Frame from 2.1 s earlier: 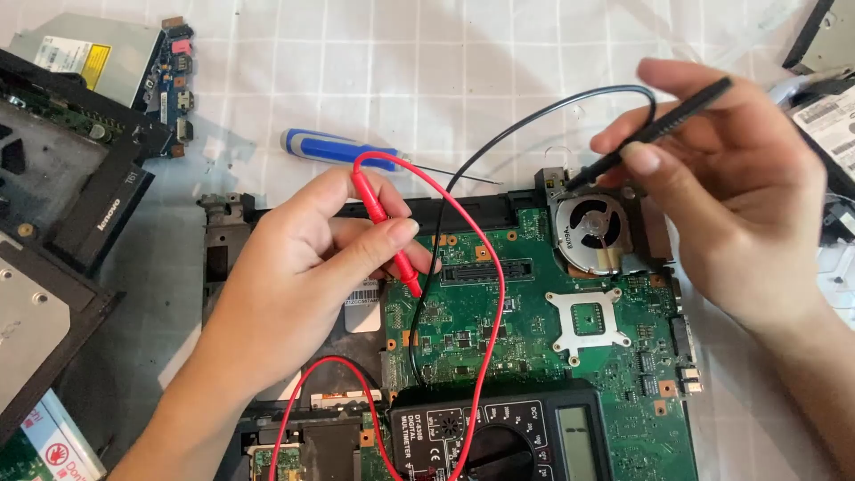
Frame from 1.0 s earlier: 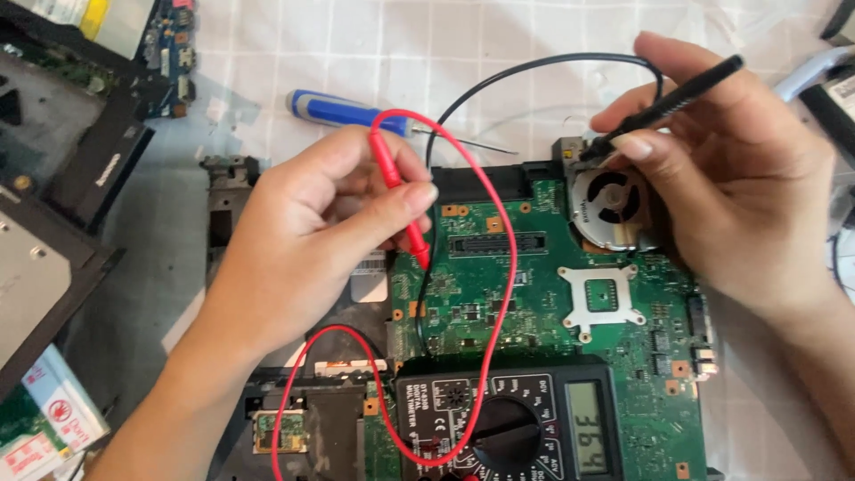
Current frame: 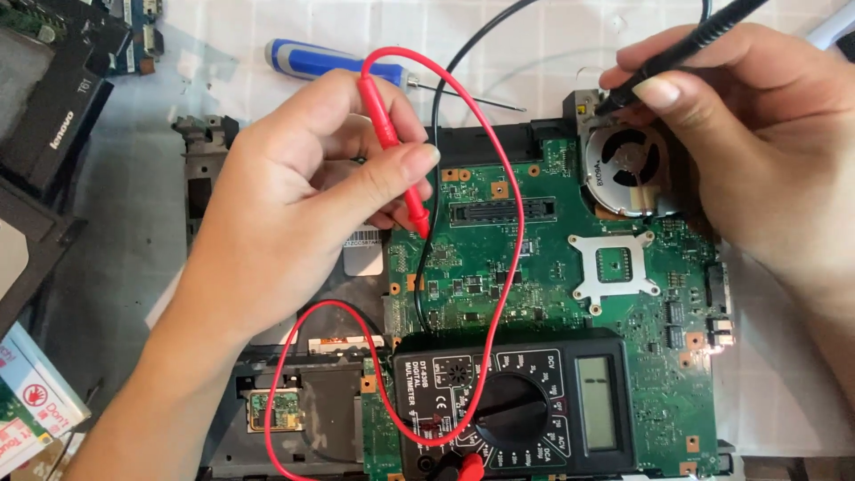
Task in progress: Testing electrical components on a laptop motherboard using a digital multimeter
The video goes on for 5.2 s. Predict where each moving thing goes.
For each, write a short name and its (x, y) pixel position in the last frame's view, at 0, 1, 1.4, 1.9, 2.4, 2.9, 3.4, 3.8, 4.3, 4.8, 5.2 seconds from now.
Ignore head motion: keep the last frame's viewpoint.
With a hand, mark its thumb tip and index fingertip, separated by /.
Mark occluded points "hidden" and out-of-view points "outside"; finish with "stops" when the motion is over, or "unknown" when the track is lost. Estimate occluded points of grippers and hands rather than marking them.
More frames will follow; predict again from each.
left hand: (428, 157)/(409, 158) (413, 143)/(400, 153) (415, 145)/(400, 158) (414, 146)/(401, 156) (421, 152)/(404, 160) stops
right hand: (648, 77)/(635, 59) (743, 26)/(643, 35) (741, 27)/(636, 39) (736, 25)/(635, 39) (730, 28)/(637, 39) (730, 28)/(635, 44) (728, 35)/(634, 42) stops

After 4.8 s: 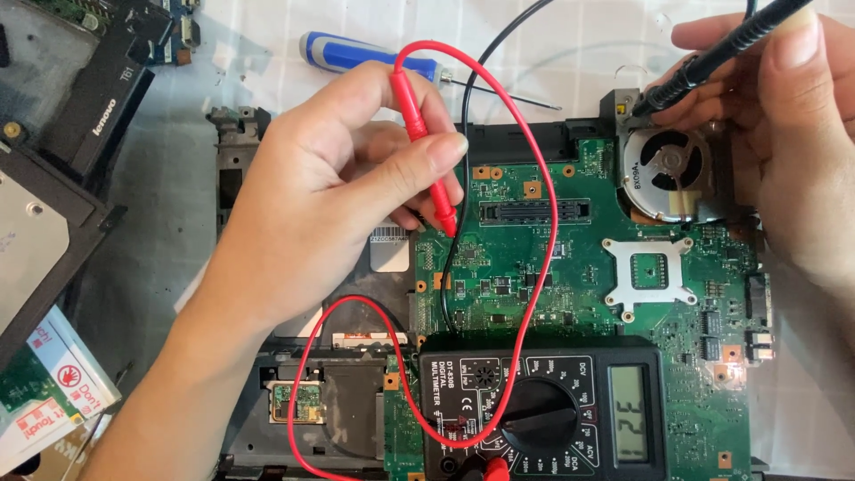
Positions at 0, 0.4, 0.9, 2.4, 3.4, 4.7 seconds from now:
red multimeter probe: (422, 152) (424, 157) (434, 158) (438, 165) (440, 163) (437, 175)
left hand: (455, 144)/(437, 152) (455, 151)/(439, 155) (469, 161)/(451, 158) (468, 163)/(454, 165) (473, 169)/(459, 160) (472, 177)/(441, 173)

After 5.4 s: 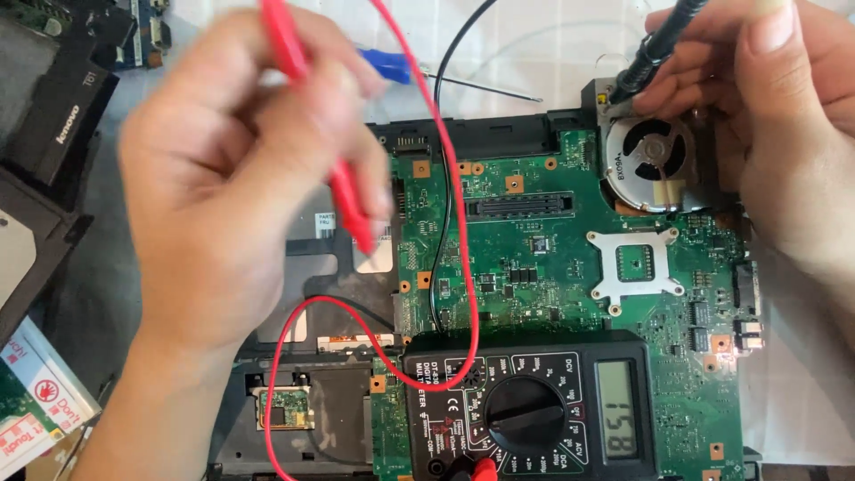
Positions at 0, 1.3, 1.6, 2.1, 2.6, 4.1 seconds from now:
red multimeter probe: (318, 127) (422, 183) (420, 175) stops
black multimeter probe: (660, 43) (679, 44) (676, 44) (676, 44) (674, 46) (670, 49)
left hand: (405, 130)/(400, 127) (451, 194)/(448, 158) (439, 174)/(441, 145) (446, 168)/(420, 162) stops
right hand: (763, 13)/(657, 29) (643, 90)/(654, 76) (642, 91)/(647, 69) (645, 95)/(648, 69) (644, 93)/(650, 72) (644, 93)/(643, 69)

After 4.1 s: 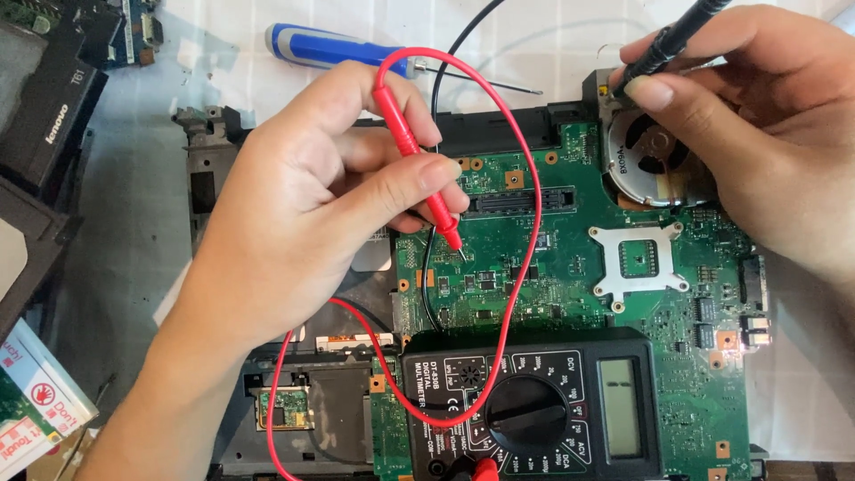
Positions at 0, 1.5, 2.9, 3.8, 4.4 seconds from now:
red multimeter probe: (417, 167) (419, 166) (407, 175) (415, 192) (412, 171)
left hand: (445, 164)/(420, 153) (446, 166)/(415, 158) (436, 152)/(421, 169) (448, 186)/(426, 189) (445, 166)/(421, 165)

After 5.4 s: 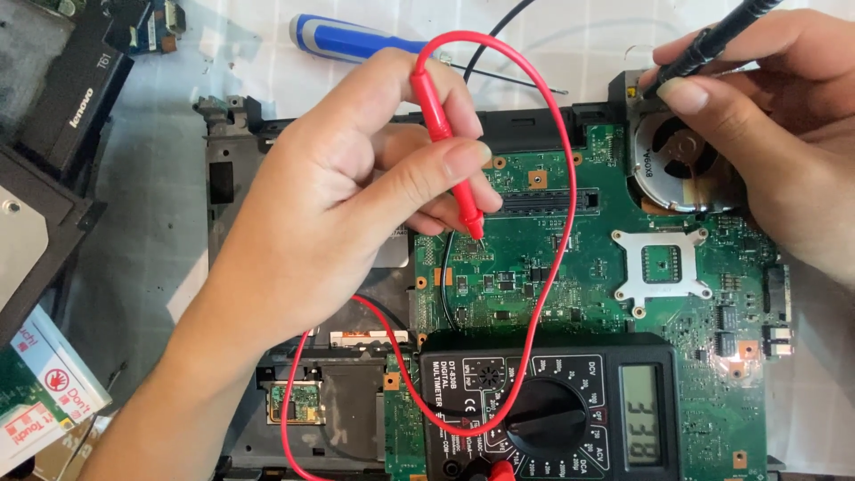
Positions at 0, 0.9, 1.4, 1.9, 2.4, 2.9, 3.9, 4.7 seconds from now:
left hand: (474, 147)/(461, 153) (487, 164)/(467, 170) (483, 158)/(463, 165) stops

